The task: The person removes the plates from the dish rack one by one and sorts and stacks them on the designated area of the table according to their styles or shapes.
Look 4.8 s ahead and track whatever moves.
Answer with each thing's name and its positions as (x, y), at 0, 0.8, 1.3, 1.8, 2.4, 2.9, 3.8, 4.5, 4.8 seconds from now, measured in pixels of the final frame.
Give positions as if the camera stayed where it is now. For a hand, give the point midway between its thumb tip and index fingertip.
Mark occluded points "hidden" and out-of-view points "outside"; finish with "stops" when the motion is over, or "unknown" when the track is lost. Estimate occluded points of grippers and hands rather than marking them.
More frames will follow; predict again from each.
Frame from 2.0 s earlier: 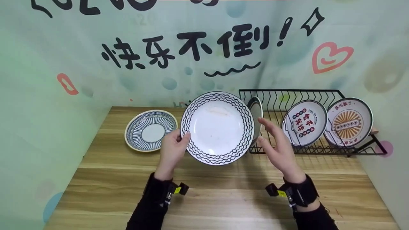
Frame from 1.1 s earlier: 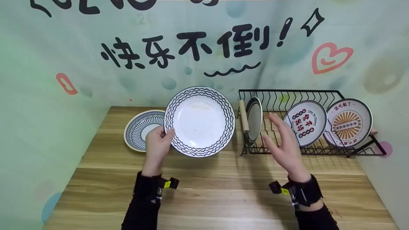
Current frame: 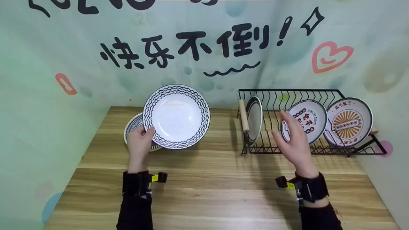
white plate with black wavy rim: (176, 116) (166, 117) (159, 118) (154, 120) (151, 123) (149, 126) stops
left hand: (153, 124) (145, 125) (138, 127) (135, 129) (133, 134) (130, 134) stops
right hand: (276, 117) (286, 115) (292, 113) (301, 113) (308, 113) (310, 112) (321, 113) stops

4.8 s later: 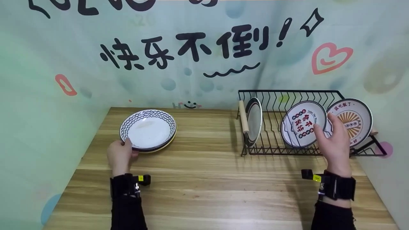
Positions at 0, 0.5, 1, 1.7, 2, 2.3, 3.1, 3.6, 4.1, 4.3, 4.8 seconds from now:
left hand: (128, 137) (128, 139) (128, 139) (124, 134) (123, 129) (123, 127) (141, 122) (148, 121) (154, 122) (158, 122) (163, 123)

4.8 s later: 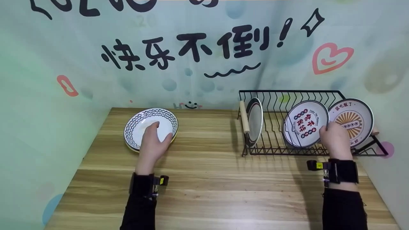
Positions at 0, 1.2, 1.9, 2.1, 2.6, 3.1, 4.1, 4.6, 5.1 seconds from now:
blue-rimmed plate with red Chinese characters: (306, 124) (329, 113) (327, 106) (324, 105) (318, 105) (313, 105) (284, 109) (270, 113) (258, 119)
left hand: (164, 124) (172, 124) (179, 123) (180, 124) (184, 124) (190, 124) (197, 126) (200, 127) (202, 129)
right hand: (324, 125) (351, 121) (349, 117) (347, 117) (341, 120) (334, 120) (307, 122) (294, 121) (282, 125)

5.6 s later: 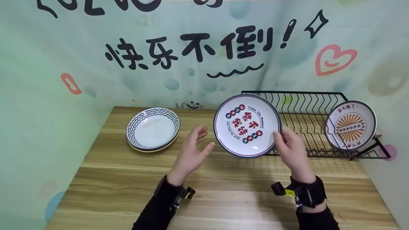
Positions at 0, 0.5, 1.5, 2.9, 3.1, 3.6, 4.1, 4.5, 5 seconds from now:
blue-rimmed plate with red Chinese characters: (247, 126) (239, 132) (234, 136) (215, 125) (213, 125) (211, 125) (209, 127) (209, 128) (207, 130)
left hand: (208, 130) (208, 130) (205, 132) (188, 124) (186, 124) (185, 125) (186, 126) stops
right hand: (272, 128) (263, 131) (257, 132) (266, 124) (268, 123) (273, 121) (275, 119) (280, 118) (281, 117)

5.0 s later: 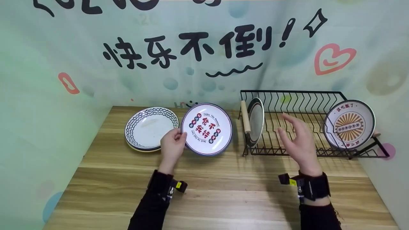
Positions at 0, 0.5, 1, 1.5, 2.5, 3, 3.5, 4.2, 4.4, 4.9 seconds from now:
blue-rimmed plate with red Chinese characters: (206, 130) (206, 132) (207, 134) (208, 137) (208, 138) (209, 138) (212, 138) stops
left hand: (185, 128) (185, 130) (186, 131) (188, 133) (190, 134) (192, 135) (195, 134) (191, 128) (190, 127) (193, 124)
right hand: (280, 116) (284, 116) (291, 116) (306, 115) (312, 115) (313, 115) (320, 116) (325, 116) (326, 117) (332, 119)

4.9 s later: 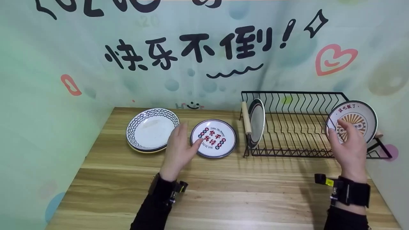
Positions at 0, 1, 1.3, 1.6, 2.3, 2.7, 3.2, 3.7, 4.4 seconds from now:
left hand: (193, 125) (197, 127) (201, 130) (205, 131) (212, 135) (214, 135) (217, 137) (217, 136) (218, 133)
right hand: (333, 120) (349, 116) (353, 114) (359, 114) (369, 112) (372, 111) (371, 114) (373, 113) (374, 115)

